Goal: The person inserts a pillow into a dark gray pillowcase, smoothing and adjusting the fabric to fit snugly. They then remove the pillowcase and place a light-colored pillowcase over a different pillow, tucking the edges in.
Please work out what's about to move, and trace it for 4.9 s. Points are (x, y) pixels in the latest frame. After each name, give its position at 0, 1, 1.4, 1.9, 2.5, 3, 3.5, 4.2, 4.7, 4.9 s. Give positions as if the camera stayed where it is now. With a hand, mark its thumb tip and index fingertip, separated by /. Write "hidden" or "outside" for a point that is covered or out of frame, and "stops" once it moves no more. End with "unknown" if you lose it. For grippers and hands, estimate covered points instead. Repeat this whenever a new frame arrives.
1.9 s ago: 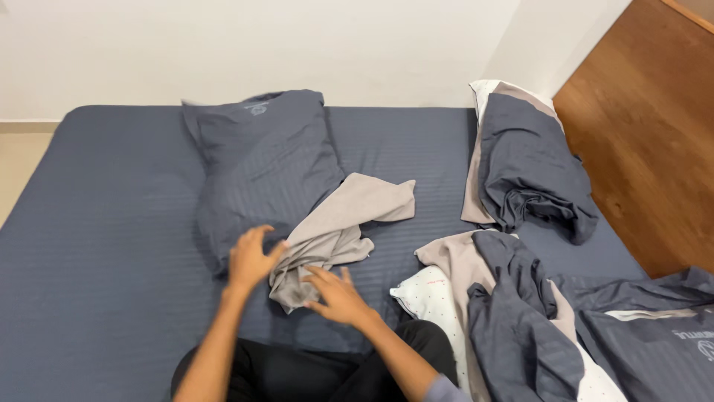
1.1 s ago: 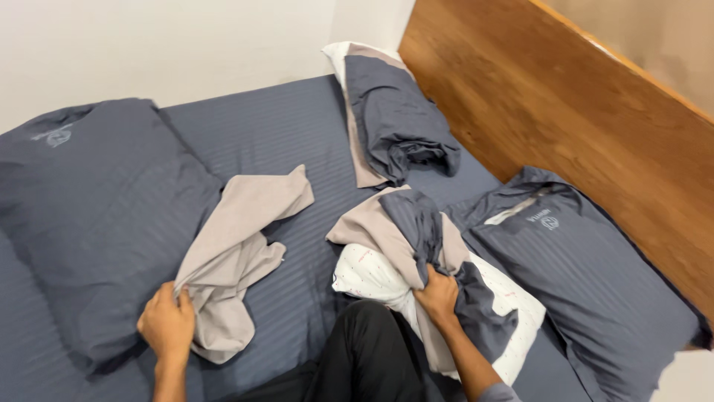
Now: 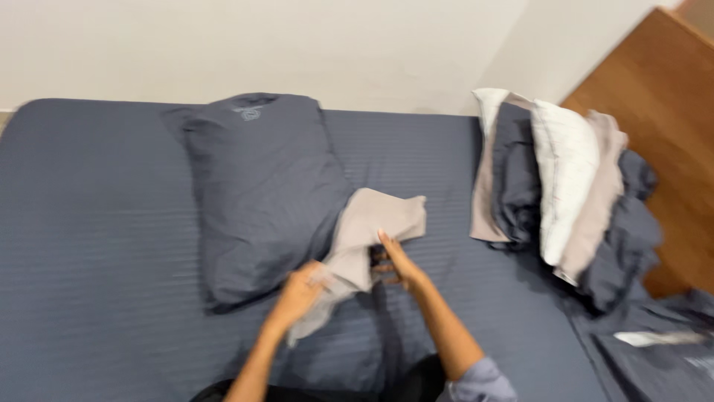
white dotted pillow: hidden hidden hidden (382, 398) (382, 398) (337, 299) (351, 366) (328, 333) stops
dark gray pillowcase: (266, 199) (299, 211) (302, 241) (293, 229) (112, 311) (120, 308) stops
light taupe pillowcase: (357, 248) (414, 252) (412, 247) (412, 253) (402, 269) (402, 278) (417, 293) (338, 240) (352, 239) (354, 240)
left hand: (326, 279)/(329, 274) (301, 265)/(286, 250) (253, 291)/(234, 283) (215, 249)/(209, 248) (92, 392)/(42, 387) (305, 309)/(269, 278) (356, 361)/(326, 284) (291, 266)/(297, 219) (378, 228)/(377, 220) (384, 231)/(380, 224)
right hand: (383, 237)/(387, 240) (413, 235)/(427, 222) (400, 229)/(407, 210) (403, 239)/(415, 211) (385, 258)/(409, 224) (392, 277)/(392, 264) (427, 257)/(421, 226) (383, 229)/(395, 214) (390, 249)/(384, 250) (374, 265)/(386, 258)

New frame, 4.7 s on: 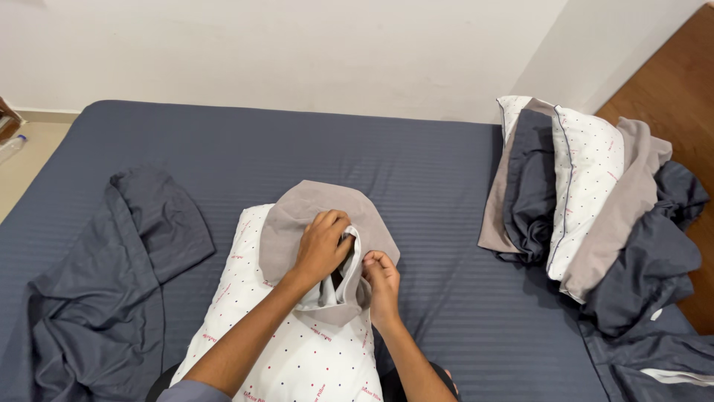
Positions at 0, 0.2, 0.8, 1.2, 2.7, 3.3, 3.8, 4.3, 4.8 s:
white dotted pillow: (292, 329) (292, 329) (292, 329) (292, 329) (292, 329) (292, 329) (292, 329) (292, 329) (319, 345)
light taupe pillowcase: (329, 246) (331, 246) (313, 238) (310, 236) (315, 217) (324, 252) (322, 181) (325, 203) (321, 209)
left hand: (351, 236)/(350, 227) (360, 239)/(356, 231) (215, 245)/(214, 229) (228, 265)/(225, 242) (243, 287)/(232, 269) (245, 333)/(248, 323) (219, 201)/(210, 185) (283, 252)/(273, 252) (286, 258)/(272, 253)
right hand: (367, 258)/(363, 259) (350, 273)/(364, 267) (405, 256)/(405, 245) (405, 253)/(400, 235) (386, 275)/(388, 261) (408, 328)/(406, 311) (430, 205)/(428, 188) (325, 280)/(328, 267) (290, 306)/(320, 278)

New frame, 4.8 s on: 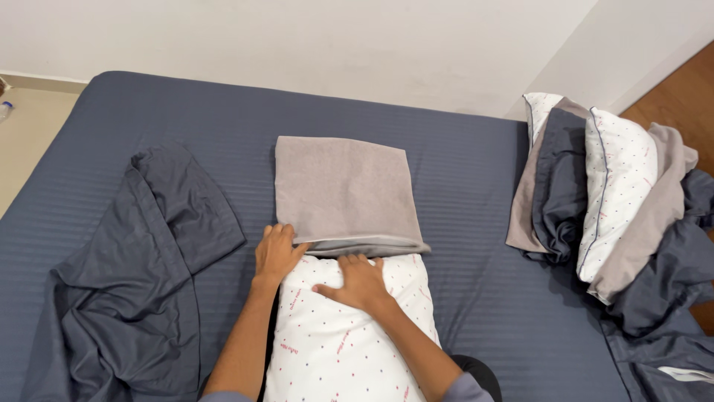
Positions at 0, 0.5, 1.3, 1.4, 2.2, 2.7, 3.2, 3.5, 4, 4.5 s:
light taupe pillowcase: (346, 194) (341, 194) (347, 203) (348, 204) (344, 209) (345, 211) (344, 207) (347, 217) (350, 208) (352, 212)
left hand: (308, 243)/(293, 237) (293, 257)/(285, 257) (316, 275)/(312, 269) (315, 278)/(311, 272) (398, 293)/(373, 260) (371, 260)/(370, 257) (348, 252)/(351, 248) (348, 275)/(356, 271) (289, 271)/(284, 257) (286, 281)/(276, 267)
right hand: (315, 292)/(342, 264) (332, 274)/(358, 258) (347, 261)/(352, 247) (377, 258)/(378, 239) (413, 254)/(411, 254) (415, 255)/(419, 248) (405, 265)/(415, 248) (408, 271)/(413, 247) (404, 272)/(412, 256) (401, 269)/(408, 261)

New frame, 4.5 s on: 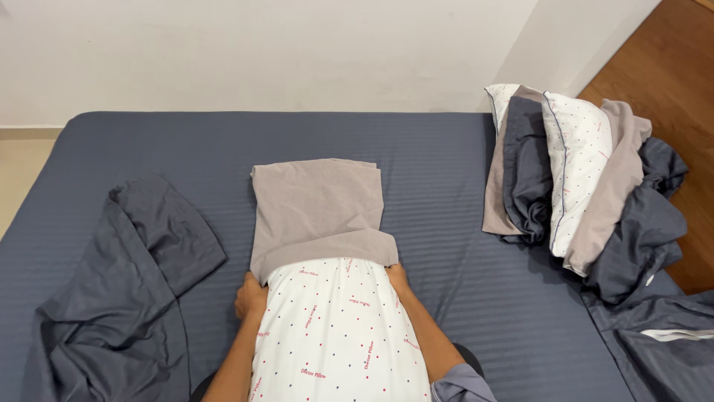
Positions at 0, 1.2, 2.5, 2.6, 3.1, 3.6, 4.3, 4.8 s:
white dotted pillow: (332, 324) (328, 323) (318, 316) (316, 314) (314, 317) (315, 321) (317, 324) (314, 312)
light taupe pillowcase: (321, 216) (317, 214) (309, 218) (307, 215) (307, 215) (305, 215) (310, 225) (310, 216)
left hand: (264, 288)/(253, 276) (269, 283)/(269, 265) (271, 289)/(267, 273) (271, 286)/(264, 272) (247, 292)/(234, 281) (242, 296)/(239, 297) (268, 307)/(255, 283) (251, 288)/(238, 272)
right hand: (375, 263)/(382, 255) (384, 266)/(379, 253) (366, 273)/(364, 256) (362, 263)/(359, 246) (380, 261)/(381, 250) (362, 263)/(360, 254) (363, 292)/(368, 269) (375, 264)/(375, 245)

